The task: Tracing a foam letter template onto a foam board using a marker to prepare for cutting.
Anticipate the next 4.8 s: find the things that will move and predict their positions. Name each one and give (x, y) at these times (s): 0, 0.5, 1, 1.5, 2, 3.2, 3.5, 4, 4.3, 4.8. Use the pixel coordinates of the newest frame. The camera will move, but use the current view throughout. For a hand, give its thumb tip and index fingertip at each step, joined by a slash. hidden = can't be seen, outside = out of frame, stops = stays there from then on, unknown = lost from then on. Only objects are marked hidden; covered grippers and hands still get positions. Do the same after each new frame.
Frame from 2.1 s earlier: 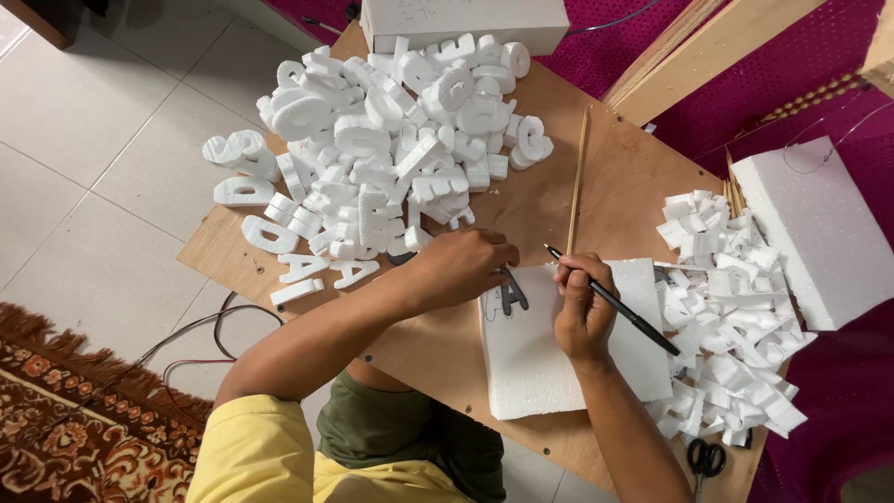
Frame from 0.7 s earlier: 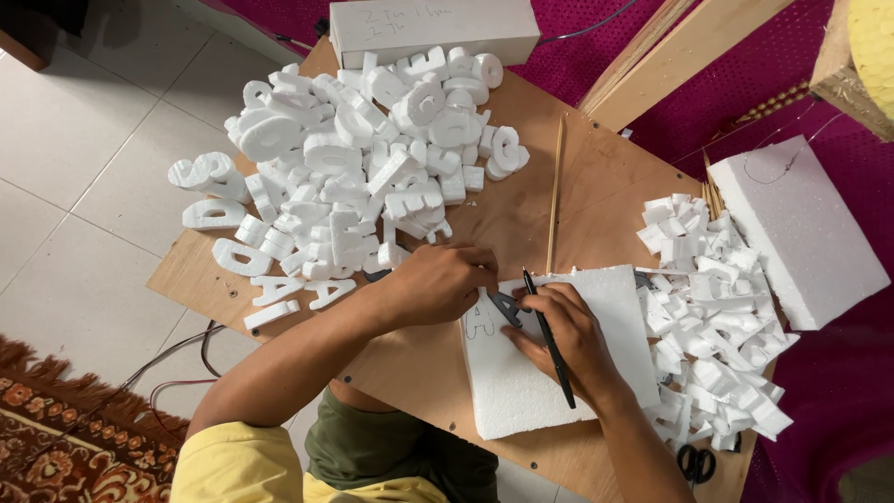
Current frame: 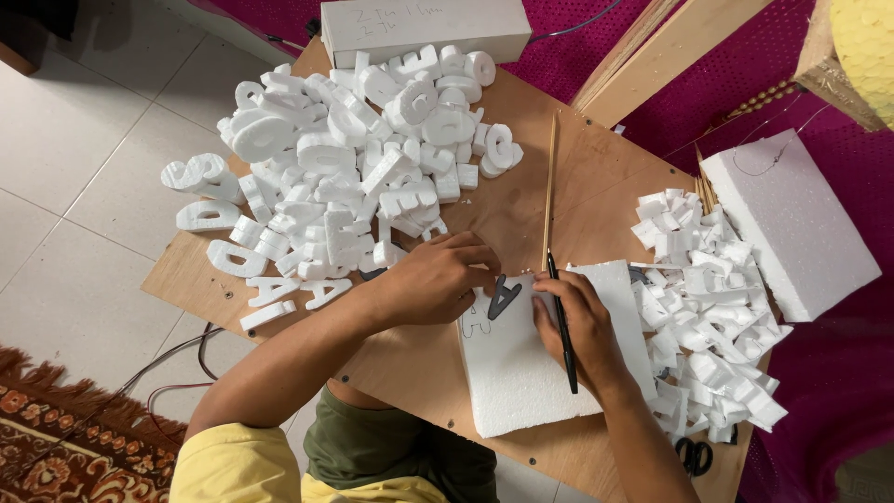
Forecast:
black marker pen: (562, 321) (549, 330) (539, 339) stops
left hand: (470, 286)/(487, 294) (470, 285)/(491, 290) (463, 272)/(478, 271) (472, 279)/(485, 279) (484, 303)/(490, 300) (486, 304)/(491, 303) (487, 304)/(492, 299) (490, 303)/(499, 280) stops
right hand: (535, 301)/(535, 288) (509, 310)/(520, 295) (506, 316)/(512, 308) (501, 315)/(508, 307) (502, 317)/(508, 309) (501, 319)/(509, 309) stops

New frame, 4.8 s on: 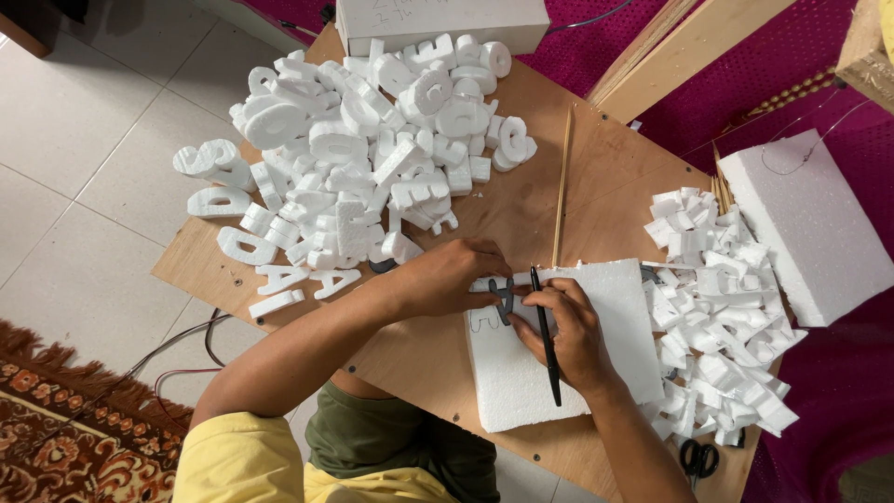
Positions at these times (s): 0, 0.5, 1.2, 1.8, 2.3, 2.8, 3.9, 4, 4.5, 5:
black marker pen: (546, 335) (545, 336) (545, 335) (544, 336) (544, 334) (577, 324) stops
left hand: (496, 299)/(506, 275) (498, 300)/(508, 278) (501, 299)/(509, 278) (501, 297)/(512, 269) (497, 298)/(504, 288) (494, 299)/(506, 293) stops
right hand: (511, 316)/(524, 304) (510, 314)/(523, 303) (509, 313)/(519, 304) (507, 315)/(517, 304) (511, 316)/(521, 302) (535, 302)/(547, 284) (529, 301)/(518, 301) stops

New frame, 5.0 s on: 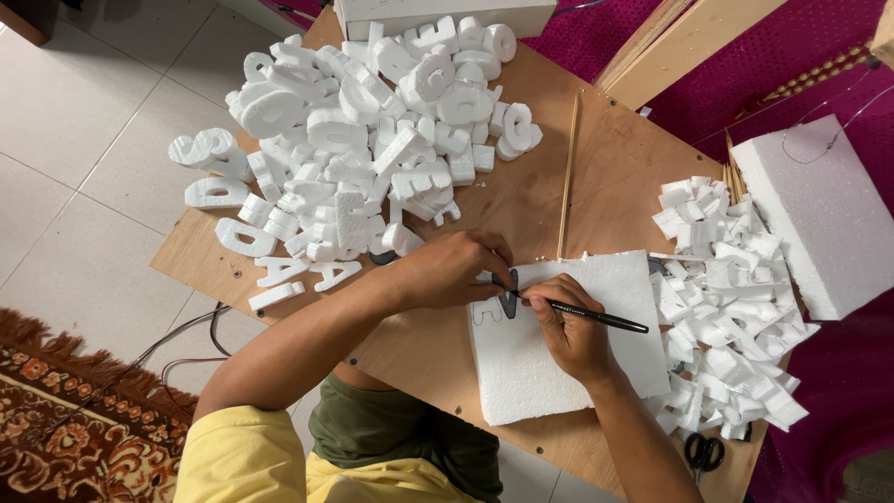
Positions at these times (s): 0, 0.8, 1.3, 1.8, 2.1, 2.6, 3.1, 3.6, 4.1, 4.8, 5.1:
black marker pen: (580, 312) (572, 316) (570, 316) (572, 314) (572, 315) (573, 315) (572, 313) (572, 312) (573, 311) (593, 298) (585, 300)
right hand: (536, 295)/(523, 296) (530, 295)/(519, 297) (529, 295)/(519, 298) (528, 294)/(517, 299) (528, 296)/(518, 301) (529, 296)/(516, 299) (528, 296)/(517, 299) (528, 295)/(517, 300) (530, 296)/(518, 301) (553, 279)/(536, 281) (546, 277)/(532, 276)

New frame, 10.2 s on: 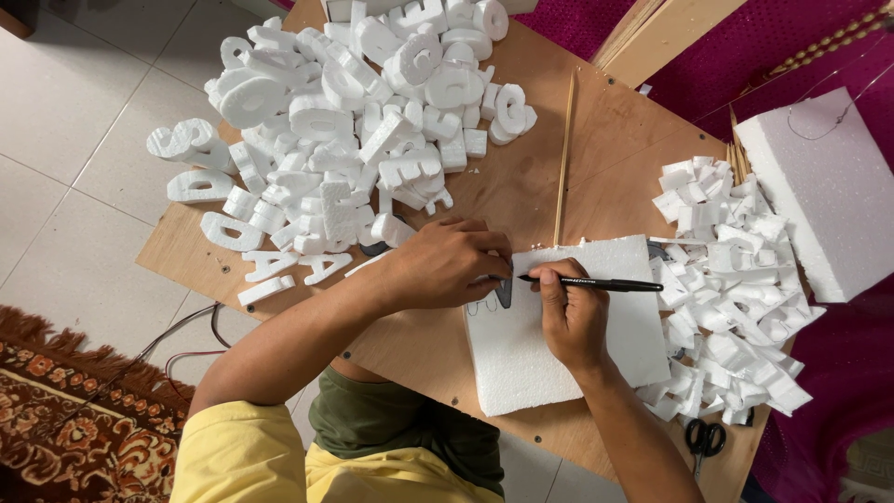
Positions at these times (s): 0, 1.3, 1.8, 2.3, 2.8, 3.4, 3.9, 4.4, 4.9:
black marker pen: (590, 282) (583, 280) (581, 278) (579, 279) (574, 277) (571, 278) (578, 276) (578, 278) (567, 291)
left hand: (496, 283)/(507, 275) (504, 293)/(505, 277) stops
right hand: (549, 268)/(531, 277) (542, 272)/(527, 282) (540, 274)/(526, 288) (537, 276)/(526, 292) (534, 278)/(527, 297) (530, 279)/(525, 299) (536, 275)/(526, 294) (535, 279)/(526, 300) (520, 290)/(517, 308)

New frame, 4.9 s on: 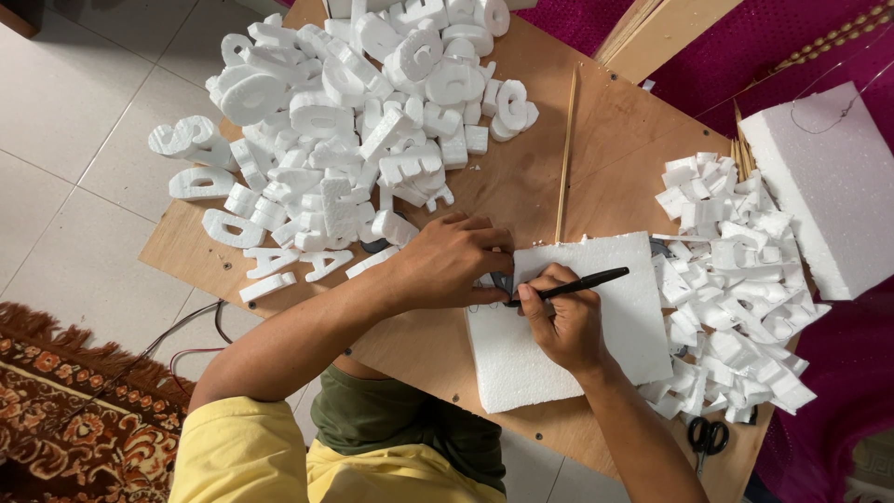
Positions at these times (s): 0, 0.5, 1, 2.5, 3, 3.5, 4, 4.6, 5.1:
black marker pen: (567, 288) (567, 289) (561, 311) (573, 296) (574, 311) (577, 307) (574, 318) (560, 318) (560, 318)

